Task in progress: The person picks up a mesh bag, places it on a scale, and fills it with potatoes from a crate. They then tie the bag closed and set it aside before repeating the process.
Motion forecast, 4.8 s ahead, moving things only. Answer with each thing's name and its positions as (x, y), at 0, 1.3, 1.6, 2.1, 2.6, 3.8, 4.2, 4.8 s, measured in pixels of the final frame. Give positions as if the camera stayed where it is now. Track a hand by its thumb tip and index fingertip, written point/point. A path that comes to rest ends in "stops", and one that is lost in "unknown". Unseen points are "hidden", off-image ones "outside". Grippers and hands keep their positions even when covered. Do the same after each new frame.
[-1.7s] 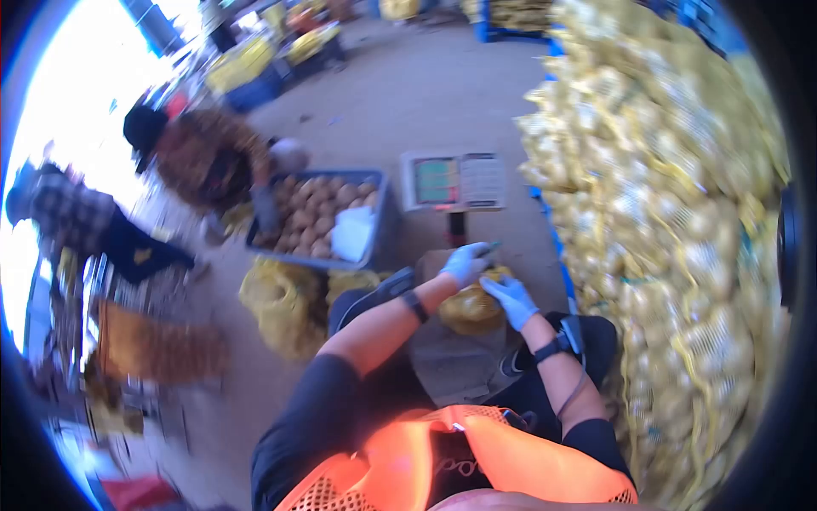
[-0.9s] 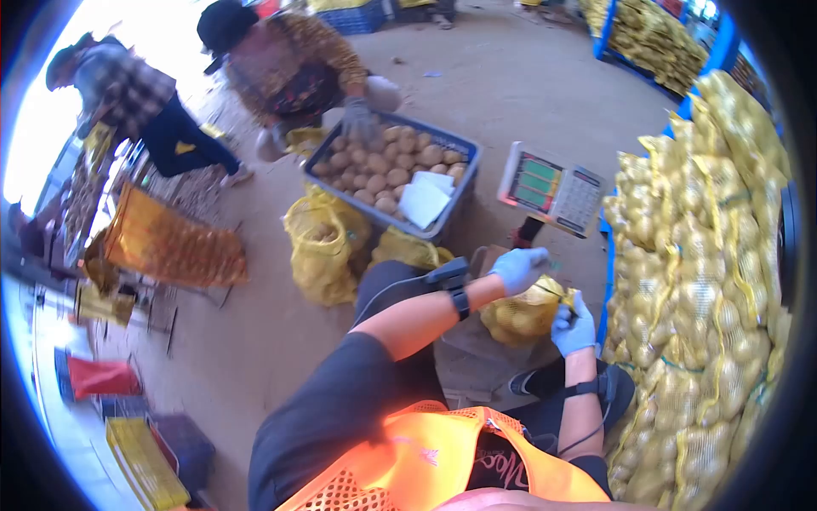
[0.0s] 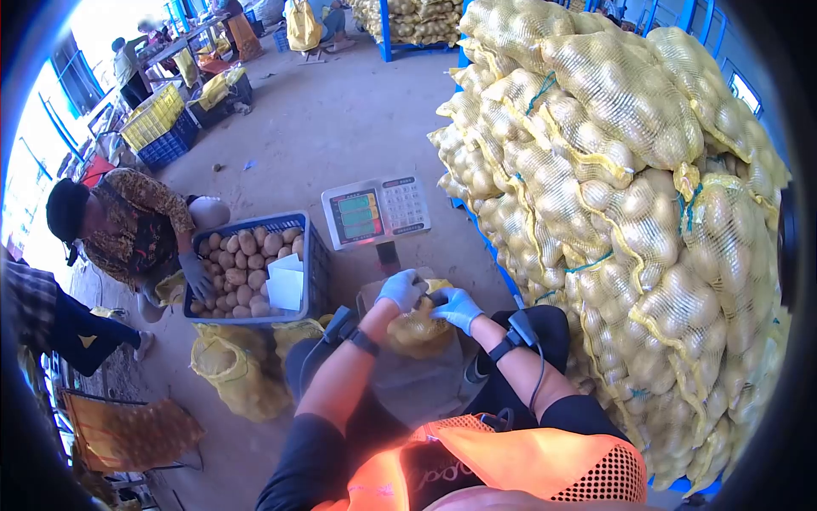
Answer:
yellow mesh bag of potatoes with green drawstring: (419, 326) (420, 318) (417, 316) (417, 303) (420, 317) (416, 316) (416, 319) (405, 321)
left hand: (423, 284)/(418, 281) (435, 303)/(432, 300) (430, 291)/(434, 292) (434, 290)/(438, 293) (430, 296)/(419, 296) (434, 293)/(436, 291) (434, 294)/(425, 293) (433, 308)/(429, 311)
right hand: (428, 313)/(426, 297) (436, 280)/(437, 285) (436, 278)/(437, 280) (435, 279)/(432, 280) (433, 278)/(431, 281) stops

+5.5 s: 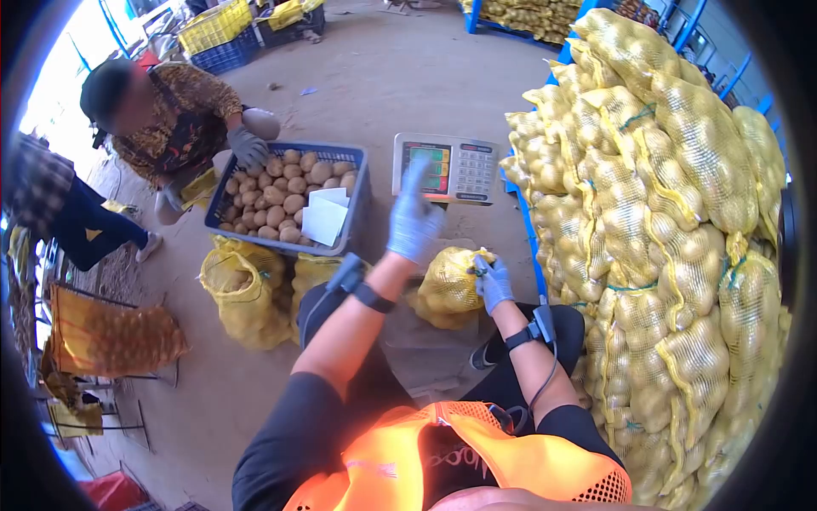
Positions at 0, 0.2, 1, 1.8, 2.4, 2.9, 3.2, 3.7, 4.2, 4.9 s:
left hand: (439, 203)/(429, 163) (390, 190)/(335, 143) (392, 196)/(345, 145) (443, 238)/(419, 202) (446, 232)/(424, 192) (449, 238)/(425, 198) (444, 233)/(427, 201) (455, 284)/(453, 262) (457, 300)/(457, 279) (456, 309)/(456, 285)
right hand: (477, 255)/(479, 254) (475, 255)/(478, 256) (468, 263)/(473, 260) (473, 258)/(476, 256) (497, 82)/(539, 56) (552, 153)/(579, 143) (494, 172)/(511, 149) (469, 299)/(483, 257) (471, 278)/(481, 255) (472, 275)/(481, 260)

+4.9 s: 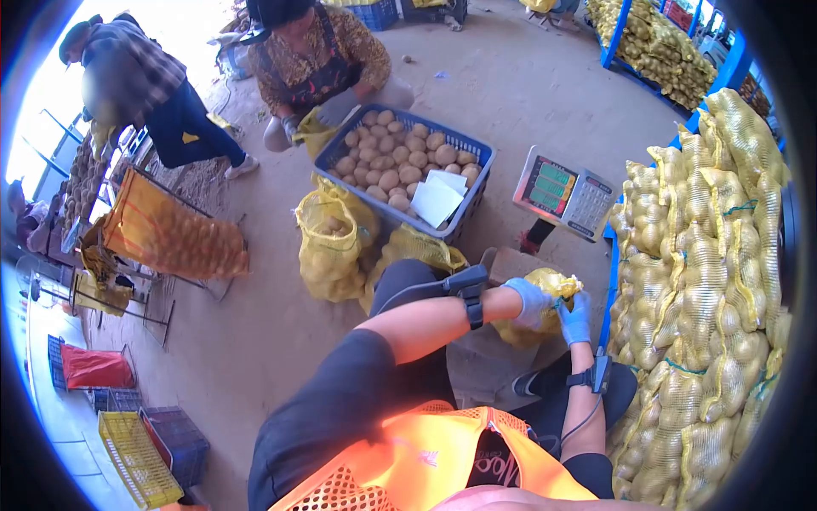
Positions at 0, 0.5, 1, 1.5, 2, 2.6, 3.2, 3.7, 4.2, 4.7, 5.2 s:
yellow mesh bag of potatoes with green drawstring: (536, 308) (530, 305) (537, 306) (534, 307) (539, 303) (542, 304) (542, 306) (542, 305) (540, 303) (527, 327) (674, 374)
left hand: (540, 328)/(546, 306) (503, 246)/(510, 247) (522, 327)/(529, 307) (517, 325)/(521, 305) (526, 329)/(528, 308) (523, 330)/(529, 311) (521, 336)/(521, 320) (525, 333)/(534, 314) (526, 342)/(531, 326) (510, 314)/(511, 312) (627, 362)/(648, 347)
right hand: (558, 303)/(571, 292) (560, 300)/(570, 292) (554, 298)/(563, 296) (552, 300)/(562, 289) (555, 299)/(568, 285) (560, 302)/(588, 284) (560, 306)/(578, 287) (552, 310)/(577, 288) (551, 303)/(566, 291) (543, 304)/(543, 305) unknown

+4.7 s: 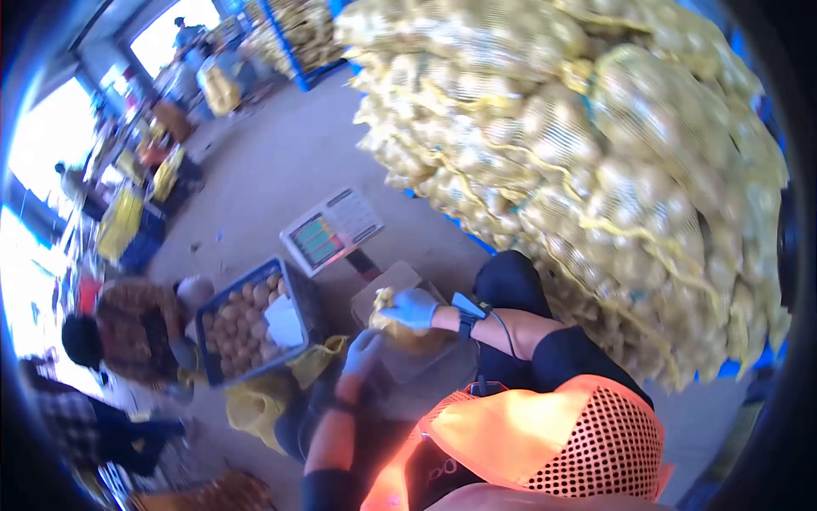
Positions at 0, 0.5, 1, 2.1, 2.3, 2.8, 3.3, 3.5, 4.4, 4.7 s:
yellow mesh bag of potatoes with green drawstring: (406, 327) (460, 265) hidden hidden hidden hidden hidden hidden hidden hidden
yellow mesh bag with green drawstring: (189, 368) (189, 368) (189, 368) (189, 368) (189, 368) (189, 368) (189, 368) (189, 368) (257, 353) (284, 340)
left hand: (380, 338)/(383, 334) (413, 298)/(433, 260) (592, 319)/(584, 295) (300, 362)/(281, 362) (328, 354)/(305, 345) (354, 383)/(321, 372) (353, 380)/(325, 369) (344, 383)/(315, 373) (213, 328)/(196, 332) (242, 306)/(232, 304)
right hand: (380, 312)/(389, 308) (519, 152)/(500, 148) (681, 230)/(711, 181) (497, 268)/(501, 253) (498, 268)/(503, 254) (482, 267)/(488, 239) (427, 476)/(413, 318) (462, 447)/(473, 244) (383, 298)/(373, 262) (405, 359)/(399, 341)

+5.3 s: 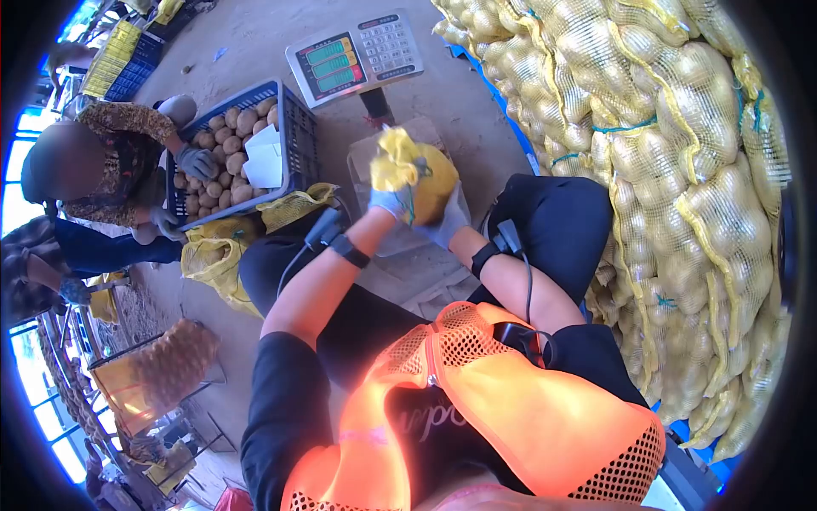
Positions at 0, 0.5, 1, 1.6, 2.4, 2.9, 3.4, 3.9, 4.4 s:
yellow mesh bag with green drawstring: (419, 179) (419, 180) (423, 181) (433, 194) (409, 160) (414, 159) (416, 160) (418, 166) (416, 155)
left hand: (420, 165)/(412, 158) (426, 196)/(421, 175) (371, 183)/(346, 161) (416, 161)/(417, 148) (311, 138)/(311, 138) (253, 183)/(235, 175) (235, 186)/(229, 178) (230, 163)/(225, 155) (225, 163)/(206, 162)
right hand: (460, 182)/(428, 185) (457, 184)/(426, 186) (519, 168)/(509, 178) (463, 175)/(481, 170) (470, 122)/(460, 124) (475, 124)/(462, 126) (476, 120)/(464, 123) (471, 125)/(465, 127) (471, 120)/(460, 121)

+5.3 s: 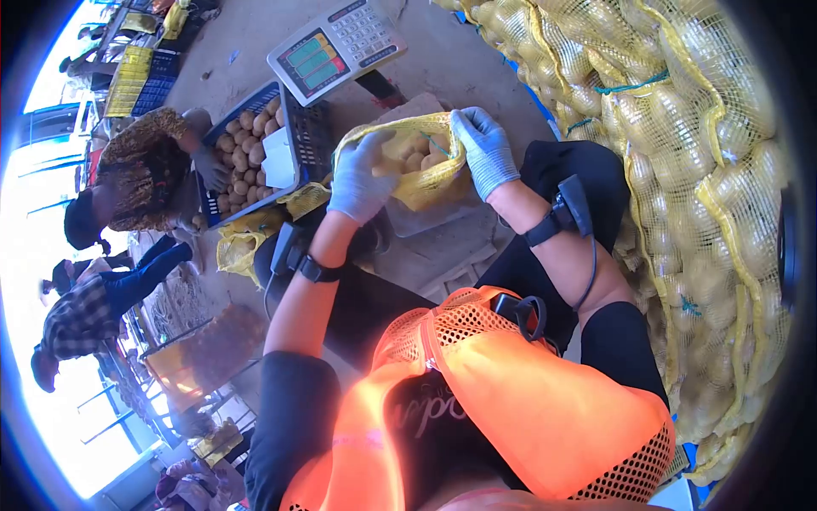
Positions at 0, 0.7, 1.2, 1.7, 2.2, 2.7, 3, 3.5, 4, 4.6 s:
yellow mesh bag with green drawstring: (415, 164) (408, 155) (408, 155) (401, 156) (395, 151) (395, 152) (404, 152) (429, 155) (411, 161) (404, 156)
handful of brown potatoes: (389, 164) (403, 150) (403, 150) hidden hidden hidden hidden hidden hidden hidden
pair of brown potatoes: hidden hidden hidden (272, 119) (272, 119) (274, 123) (234, 129) (417, 145) (423, 147) (423, 147)
left hand: (390, 174)/(389, 137) (280, 120)/(287, 117) (327, 157)/(324, 150) (281, 132)/(270, 128) (289, 122)/(276, 116) (282, 119)/(268, 119) (215, 119)/(222, 116) (367, 124)/(393, 127) (386, 148)/(400, 144) (250, 123)/(262, 119)
right hand: (455, 115)/(452, 125) (471, 98)/(481, 93) (488, 88)/(492, 79) (437, 129)/(439, 128) (433, 117)/(434, 115) (432, 113)/(434, 112) (431, 112)/(430, 111) (451, 107)/(450, 112) (451, 106)/(456, 117) (488, 83)/(493, 84)

